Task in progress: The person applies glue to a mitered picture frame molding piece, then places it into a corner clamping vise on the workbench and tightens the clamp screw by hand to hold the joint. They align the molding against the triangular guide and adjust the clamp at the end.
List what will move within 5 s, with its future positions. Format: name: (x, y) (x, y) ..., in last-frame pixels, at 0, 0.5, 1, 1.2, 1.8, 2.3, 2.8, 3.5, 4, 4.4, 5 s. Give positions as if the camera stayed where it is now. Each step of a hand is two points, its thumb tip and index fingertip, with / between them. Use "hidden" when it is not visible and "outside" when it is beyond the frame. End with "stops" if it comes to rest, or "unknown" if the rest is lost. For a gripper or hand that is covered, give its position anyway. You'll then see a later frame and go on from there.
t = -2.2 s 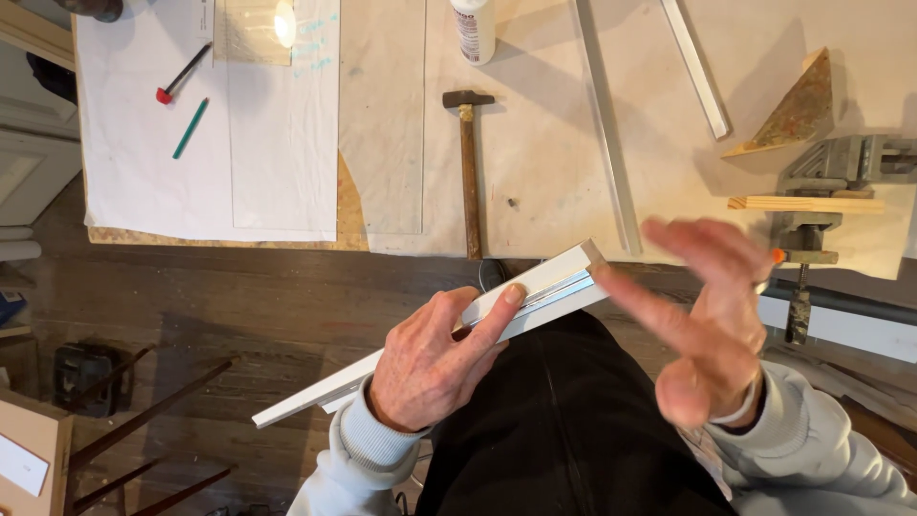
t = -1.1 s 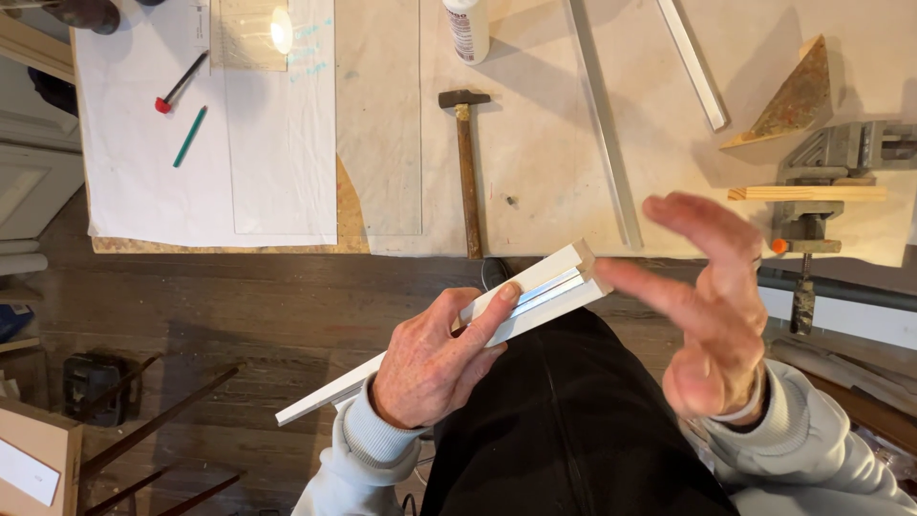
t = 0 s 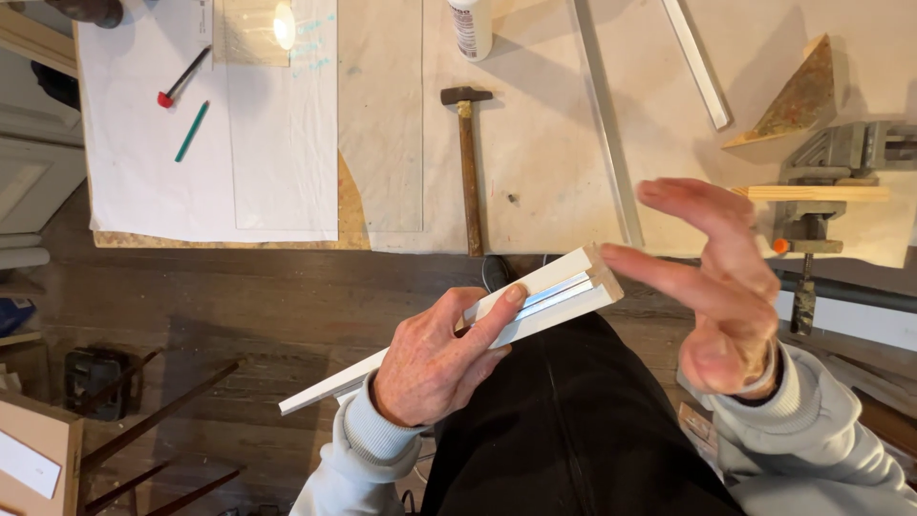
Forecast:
long white frame molding: (436, 333) (436, 333) (434, 334) (432, 333) (437, 332) (432, 331) (433, 331) (404, 354) (365, 369) (364, 351) (377, 346)
short white frame molding: (476, 347) (476, 349) (472, 350) (471, 349) (477, 349) (473, 349) (473, 348) (443, 356) (405, 360) (402, 348) (415, 342)
short white frame molding: (683, 32) (683, 32) (683, 32) (683, 32) (683, 32) (683, 32) (683, 32) (683, 32) (683, 32) (683, 32) outside
left hand: (497, 359)/(515, 287) (497, 361)/(515, 290) (497, 357)/(513, 289) (497, 358)/(513, 287) (494, 359)/(505, 288) (491, 358)/(500, 285) (490, 358)/(499, 287) (453, 364)/(463, 306) (416, 362)/(420, 300) (414, 344)/(411, 282) (424, 350)/(417, 287)
right hand: (713, 330)/(618, 254) (724, 356)/(622, 266) (696, 368)/(605, 270) (703, 379)/(605, 275) (743, 362)/(624, 275) (743, 366)/(623, 292) (706, 341)/(597, 279) (549, 308)/(532, 298) (533, 283)/(540, 244) (541, 262)/(539, 252) (620, 73)/(647, 22)

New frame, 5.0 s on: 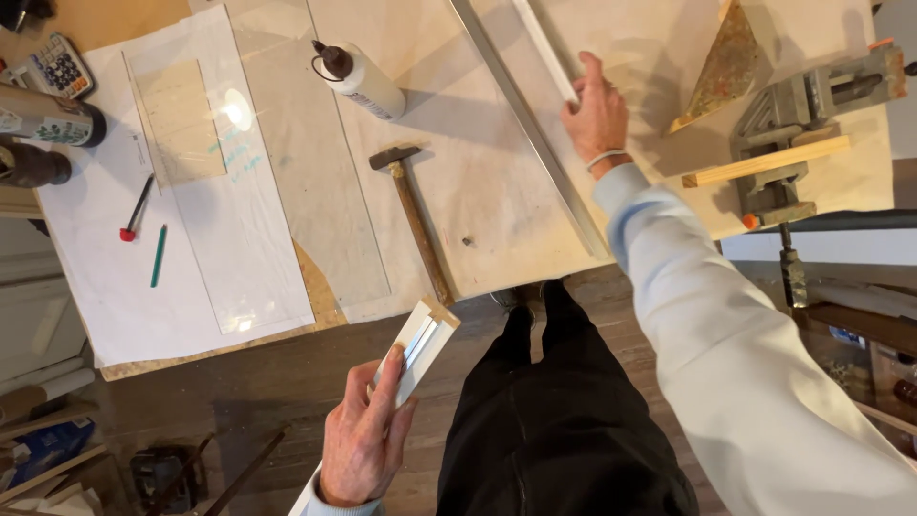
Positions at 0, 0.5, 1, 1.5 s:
long white frame molding: (361, 409) (374, 409) (366, 442) (413, 341)
short white frame molding: (398, 398) (415, 396) (420, 422) (478, 359)
long gray-sided frame molding: (516, 103) (508, 58) (519, 96) (519, 96)
short white frame molding: (533, 26) (564, 72) stops
left hand: (410, 404)/(392, 346) (433, 391)/(425, 334) (455, 389)/(462, 338) (559, 384)/(592, 358)
right hand: (571, 100)/(586, 51) (563, 199)/(580, 156) (521, 171)/(526, 132) (445, 369)/(405, 321)

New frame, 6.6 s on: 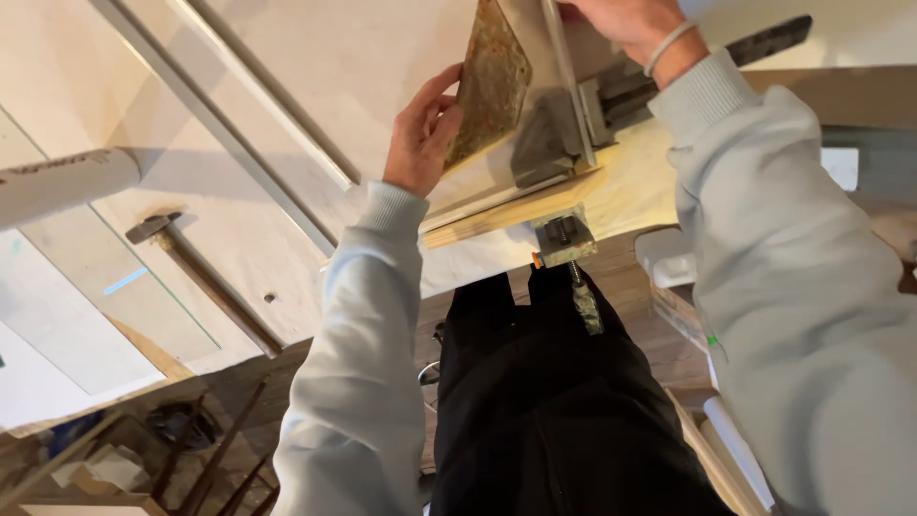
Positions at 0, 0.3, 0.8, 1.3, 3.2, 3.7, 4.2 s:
long white frame molding: (553, 29) (535, 24) (524, 29) (522, 19) outside stops
triangular chipboard guide: (490, 89) (526, 119) (518, 136) (509, 128) stops
black clamp screw handle: (767, 42) (767, 42) (767, 42) (767, 42) hidden hidden (726, 52)
left hand: (459, 113)/(463, 71) (492, 141)/(499, 97) (491, 157)/(493, 114) (495, 148)/(491, 94) stops
right hand: outside outside/(538, 2) outside/(519, 7) outside/(526, 9) unknown

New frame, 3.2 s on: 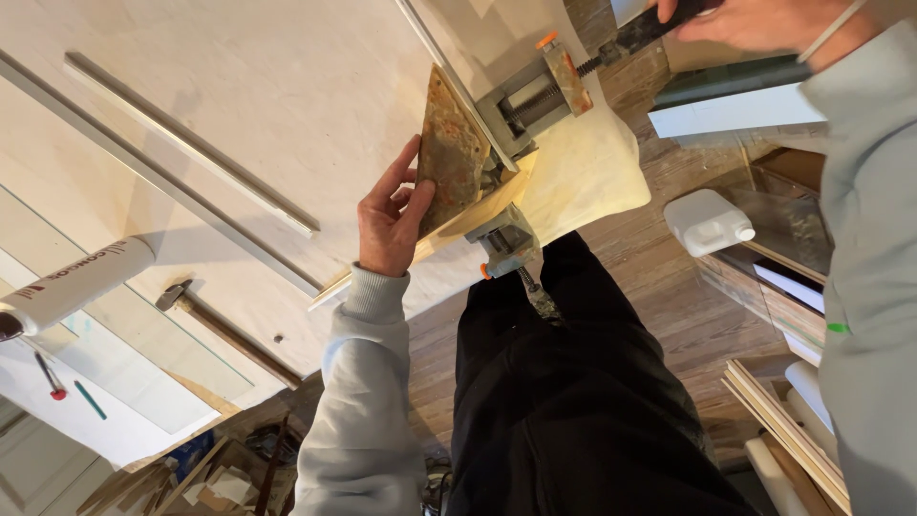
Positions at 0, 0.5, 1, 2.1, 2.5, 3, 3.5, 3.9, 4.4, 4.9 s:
long white frame molding: (430, 43) (430, 43) (430, 43) (416, 58) (411, 63) (379, 113) stops
short white frame molding: (414, 241) (414, 241) (414, 241) (414, 241) (414, 241) (414, 241) (390, 268) (395, 267) (398, 260) (397, 255)
triangular chipboard guide: (451, 155) (453, 157) (453, 159) (440, 159) (441, 162) (438, 170) (432, 201) (425, 203) (431, 181) (431, 181)
light wooden strip: (476, 216) (476, 216) (476, 216) (476, 216) (476, 216) (476, 216) (446, 248) (448, 251) (463, 243) (452, 244)
black clamp screw handle: (543, 302) (543, 302) (543, 302) (543, 302) (543, 302) (543, 302) (543, 302) (543, 302) (543, 302) (539, 334)
black clamp screw handle: hidden hidden (654, 31) (624, 45) stops
left hand: (431, 188)/(416, 140) (432, 190)/(418, 144) (429, 191)/(415, 143) (418, 194)/(403, 147) (420, 195)/(404, 150) (415, 201)/(400, 156) (417, 293)/(395, 242) (403, 290)/(404, 248) (405, 286)/(406, 244) (418, 279)/(400, 234)

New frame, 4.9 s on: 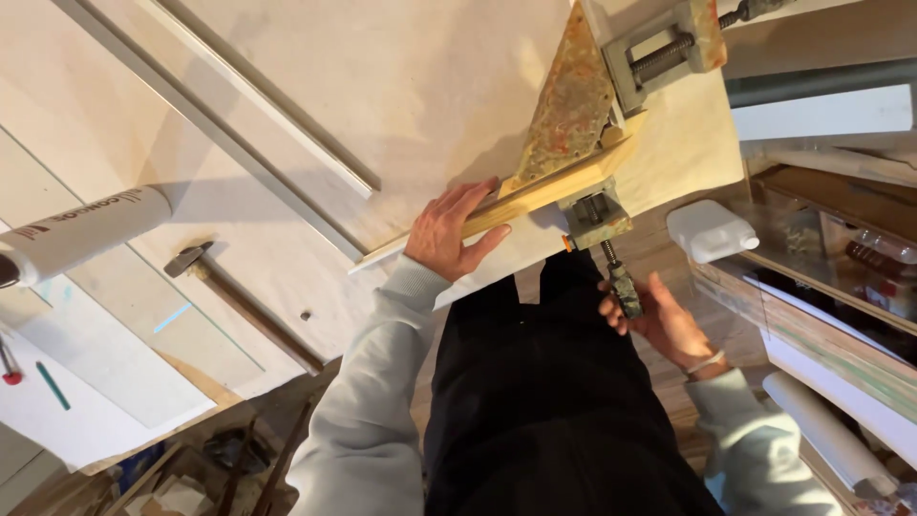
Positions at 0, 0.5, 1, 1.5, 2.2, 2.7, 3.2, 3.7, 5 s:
short white frame molding: (484, 201) (483, 202) (480, 200) (484, 194) (484, 194) (456, 202) (459, 202) (459, 202) (466, 205)
triangular chipboard guide: (570, 107) (570, 107) (570, 107) (574, 93) (565, 96) (537, 107) (537, 107) (537, 107) (547, 101)
light wooden strip: (545, 191) (548, 183) (546, 183) (558, 176) (558, 176) (517, 191) (516, 192) (512, 197) (526, 188)
black clamp screw handle: (625, 291) (631, 283) (634, 279) (610, 277) stops
left hand: (504, 229)/(490, 177) (487, 225)/(496, 183) (493, 228)/(492, 181) (543, 159)/(529, 123) (528, 166)/(512, 119) (423, 239)/(440, 206) (417, 243)/(448, 205) (416, 245)/(446, 205) (530, 197)/(551, 172)
right hand: (651, 274)/(609, 287) (640, 281)/(623, 280) (612, 279)/(647, 266) (668, 231)/(684, 220) (668, 225)/(678, 216) (603, 189)/(618, 168) (558, 189)/(565, 161) (565, 181)/(570, 155) (566, 184)/(596, 163)

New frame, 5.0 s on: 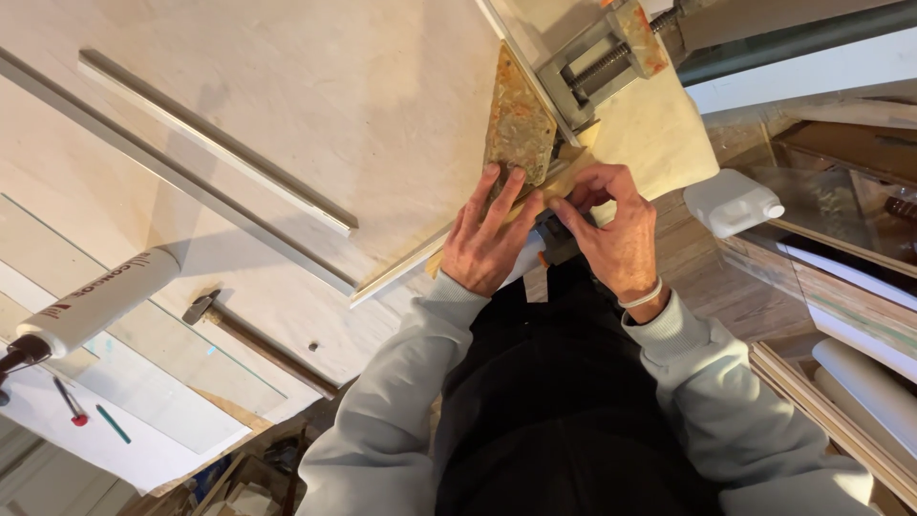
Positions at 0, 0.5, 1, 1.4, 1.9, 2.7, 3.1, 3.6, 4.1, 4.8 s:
short white frame molding: (457, 234) (450, 228) (445, 230) (445, 231) (445, 234) (438, 237) (445, 238) (443, 238) (437, 239) (432, 235)
triangular chipboard guide: (519, 129) (506, 129) (484, 143) (484, 143) (484, 143) (490, 137) (502, 136) (500, 138) (491, 140) (487, 132)
light wooden strip: (512, 212) (497, 212) (490, 217) (481, 224) (476, 229) (495, 218) (504, 218) (501, 219) (493, 219) (486, 214)
left hand: (521, 217)/(537, 193) (519, 215)/(536, 194) (449, 230)/(446, 200) (425, 249)/(432, 228) (426, 251)/(437, 230) (514, 225)/(521, 209) (523, 224)/(523, 209) (520, 222)/(521, 212) (516, 221)/(516, 209) (512, 217)/(513, 208)
right hand: (555, 202)/(581, 178) (553, 204)/(538, 171) (545, 202)/(517, 166) (541, 205)/(522, 121) (539, 206)/(516, 119) (599, 272)/(617, 238) (586, 310)/(606, 283) (599, 296)/(578, 300) (583, 301)/(591, 277) (598, 279)/(565, 302)

